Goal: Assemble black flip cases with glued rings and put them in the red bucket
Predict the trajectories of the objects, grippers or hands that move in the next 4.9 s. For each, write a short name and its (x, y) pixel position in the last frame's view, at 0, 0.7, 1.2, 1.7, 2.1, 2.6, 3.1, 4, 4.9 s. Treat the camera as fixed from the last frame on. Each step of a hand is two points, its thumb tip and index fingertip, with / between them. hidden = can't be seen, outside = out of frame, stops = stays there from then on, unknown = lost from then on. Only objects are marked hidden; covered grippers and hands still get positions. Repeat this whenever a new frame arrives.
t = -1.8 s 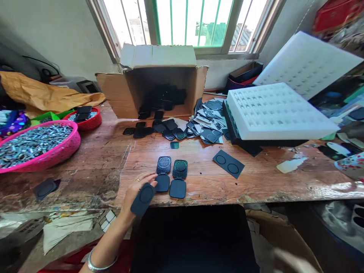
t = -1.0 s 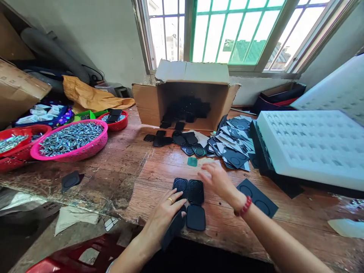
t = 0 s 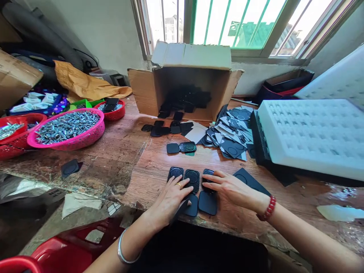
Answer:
black flip case: (181, 148) (188, 146) (231, 203) stops
black flip case: hidden hidden hidden hidden hidden (163, 130) (149, 171) (158, 186) (158, 186)
black pad with circular cutout: (181, 210) (200, 217) (199, 219) (207, 220) (201, 194) (166, 186) (132, 179) (144, 202) (183, 216)
black sheet with two circles: (250, 183) (250, 183) (250, 183) (248, 181) (263, 177) stops
left hand: (189, 202)/(193, 188) (210, 213)/(213, 196) (207, 212)/(212, 200) (216, 216)/(221, 200) (202, 193)/(216, 175) (171, 136)/(172, 132) (147, 172)/(157, 174) (158, 191)/(164, 179) (195, 202)/(198, 190)
right hand: (221, 187)/(203, 188) (193, 151)/(189, 150) (239, 207)/(224, 198) (246, 192)/(237, 181) (245, 185)/(238, 176) (244, 184)/(239, 179) (245, 185)/(239, 179) (230, 211)/(227, 189) (342, 219)/outside

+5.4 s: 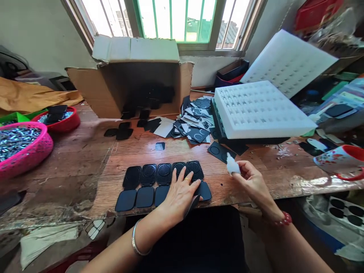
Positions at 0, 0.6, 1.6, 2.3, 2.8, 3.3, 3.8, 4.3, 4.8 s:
black pad with circular cutout: (192, 205) (190, 202) (190, 202) (190, 202) (190, 201) (191, 199) (191, 200) (175, 206) (175, 209)
small white glue bottle: (232, 165) (210, 157) (207, 153) (208, 152) (210, 161) (197, 158) (206, 153) (209, 156) (194, 151)
left hand: (201, 198)/(201, 181) (198, 197)/(199, 183) (198, 195)/(199, 182) (198, 196)/(200, 182) (196, 195)/(200, 183) (198, 196)/(200, 182) (199, 195)/(200, 182) (183, 193)/(184, 179) (179, 198)/(182, 183)
right hand: (231, 171)/(233, 167) (210, 153)/(211, 157) (204, 150)/(207, 154) (204, 151)/(208, 155) (206, 159)/(210, 163) (194, 157)/(199, 161) (202, 153)/(204, 155) (208, 150)/(210, 155) (187, 151)/(192, 155)

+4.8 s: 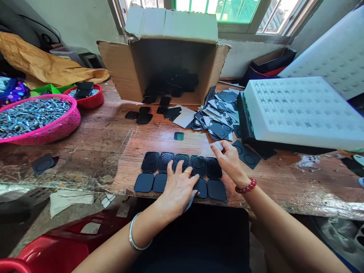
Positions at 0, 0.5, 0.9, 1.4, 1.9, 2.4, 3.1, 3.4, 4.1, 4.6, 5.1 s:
black pad with circular cutout: (191, 201) (191, 202) (191, 202) (191, 202) (183, 195) (175, 199) (175, 200) (176, 200) (161, 193) (162, 196) (162, 196)
small white glue bottle: (217, 146) (214, 150) (204, 156) (209, 146) (218, 151) (199, 142) (191, 155) (183, 149) (195, 144) (178, 141) (168, 152)
left hand: (196, 191)/(200, 177) (197, 193)/(200, 177) (197, 193)/(200, 178) (197, 193)/(199, 177) (190, 185)/(192, 172) (182, 189)/(184, 175) (182, 190)/(183, 175) (182, 189)/(183, 174) (167, 179)/(169, 167) (167, 184)/(168, 172) (167, 184)/(167, 171)
right hand: (212, 145)/(214, 150) (212, 150)/(216, 155) (202, 155)/(207, 160) (205, 147)/(209, 150) (216, 147)/(218, 152) (194, 142)/(199, 148) (188, 154)/(195, 159) (179, 149)/(185, 153) (191, 141)/(195, 147) (174, 141)/(180, 145) (166, 152)/(172, 155)

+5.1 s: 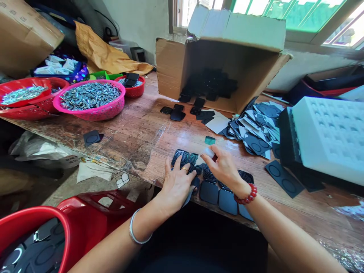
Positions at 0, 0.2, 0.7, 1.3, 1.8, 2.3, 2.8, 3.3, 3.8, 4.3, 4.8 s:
black pad with circular cutout: (188, 196) (188, 197) (188, 195) (175, 191) (176, 191) (175, 193) (173, 190) (182, 193) (191, 196) (200, 198) (218, 203)
small white glue bottle: (205, 155) (202, 149) (220, 149) (198, 141) (190, 151) (184, 141) (218, 147) (343, 211) outside outside outside
left hand: (194, 186)/(196, 173) (194, 187)/(196, 173) (194, 185)/(196, 174) (181, 179)/(183, 169) (181, 180)/(182, 170) (181, 181)/(182, 169) (180, 178)/(182, 170) unknown
right hand: (203, 154)/(210, 159) (198, 148)/(206, 154) (216, 149)/(223, 156) (195, 140)/(200, 145) (189, 149)/(197, 154) (183, 141)/(189, 145) (217, 145)/(218, 144) (324, 208)/(329, 205) outside (330, 117)/(325, 124) (314, 136)/(306, 139)

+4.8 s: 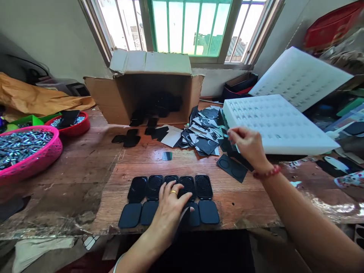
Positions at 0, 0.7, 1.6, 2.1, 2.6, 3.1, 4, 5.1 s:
black pad with circular cutout: (183, 220) (192, 219) (198, 216) (181, 218) (180, 223) (179, 224) (178, 226) (162, 226)
silver ring: (230, 137) (202, 182) stops
silver ring: hidden hidden hidden hidden (246, 104) (196, 166) (187, 185) (187, 184)
left hand: (190, 205)/(190, 195) (199, 207)/(200, 194) (203, 204)/(206, 193) (185, 205)/(185, 191) (185, 210)/(186, 197) (183, 211)/(186, 198) (184, 211)/(187, 198) (167, 206)/(169, 198)
right hand: (228, 132)/(227, 135) (209, 190)/(204, 190) (246, 117)/(246, 116) unknown

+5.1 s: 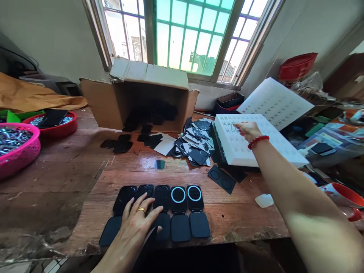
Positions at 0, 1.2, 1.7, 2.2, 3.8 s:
black pad with circular cutout: (149, 241) (145, 239) (151, 232) (151, 233) (135, 240)
silver ring: (234, 127) (162, 194) stops
left hand: (156, 218)/(159, 209) (151, 219)/(156, 208) (155, 211)/(161, 203) (153, 212)/(160, 203) (140, 222)/(141, 206)
right hand: (229, 124)/(233, 126) (169, 200)/(163, 203) (234, 127)/(233, 130) unknown

